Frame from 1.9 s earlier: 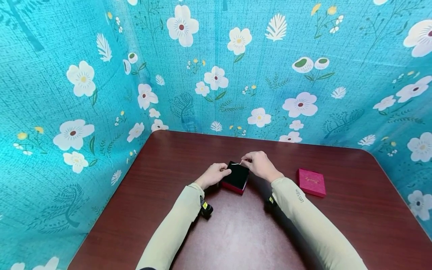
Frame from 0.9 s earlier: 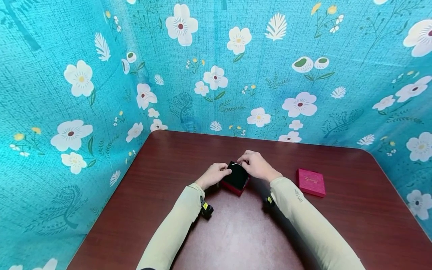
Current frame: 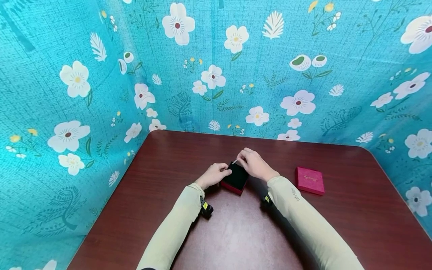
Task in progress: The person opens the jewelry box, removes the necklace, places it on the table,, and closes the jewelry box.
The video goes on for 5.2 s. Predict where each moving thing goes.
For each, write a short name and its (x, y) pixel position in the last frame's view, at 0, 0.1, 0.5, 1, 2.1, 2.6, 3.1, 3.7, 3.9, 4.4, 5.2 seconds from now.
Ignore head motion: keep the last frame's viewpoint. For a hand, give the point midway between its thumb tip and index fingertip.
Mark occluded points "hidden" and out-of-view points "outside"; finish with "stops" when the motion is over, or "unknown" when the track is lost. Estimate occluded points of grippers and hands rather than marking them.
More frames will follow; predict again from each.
thin chain necklace: (235, 161) (235, 161) (234, 161) (238, 160) (240, 154) (246, 151) (252, 149) (270, 141) (270, 138) (286, 141) (272, 163)
right hand: (241, 160) (242, 159) (243, 157) (247, 155) (249, 145) (255, 137) (264, 129) (281, 117) (286, 116) (297, 120) (281, 152)

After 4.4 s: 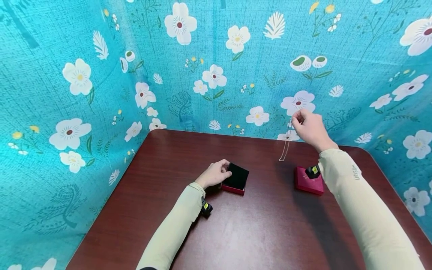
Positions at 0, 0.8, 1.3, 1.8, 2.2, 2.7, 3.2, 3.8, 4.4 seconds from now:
thin chain necklace: (288, 140) (273, 162) (275, 161) (268, 173) (267, 177) (266, 179) (267, 179) (269, 173) (269, 173)
right hand: (298, 120) (281, 152) (270, 172) (269, 192) (268, 200) (267, 204) (266, 204) (257, 188) (254, 177)

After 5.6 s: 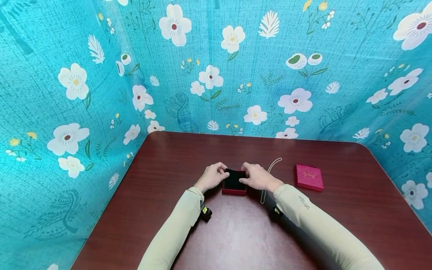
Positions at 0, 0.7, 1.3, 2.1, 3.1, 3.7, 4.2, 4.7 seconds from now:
left hand: (232, 172) (232, 172) (231, 173) (231, 176) (229, 172) (224, 168) (230, 176) (232, 181)
right hand: (244, 177) (244, 177) (243, 176) (244, 177) (254, 168) (283, 168) (316, 175) (324, 181)

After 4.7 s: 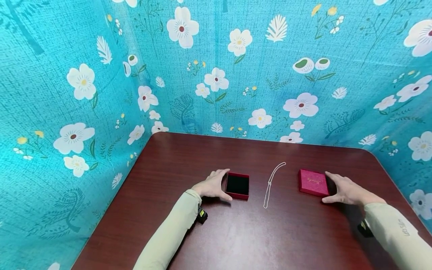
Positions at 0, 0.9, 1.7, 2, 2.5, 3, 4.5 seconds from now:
pink box lid with gold lettering: (314, 183) (310, 181) (298, 174) (289, 173) (269, 173) (251, 177) (242, 183)
right hand: (329, 187) (321, 182) (307, 176) (298, 175) (277, 175) (260, 179) (250, 183)

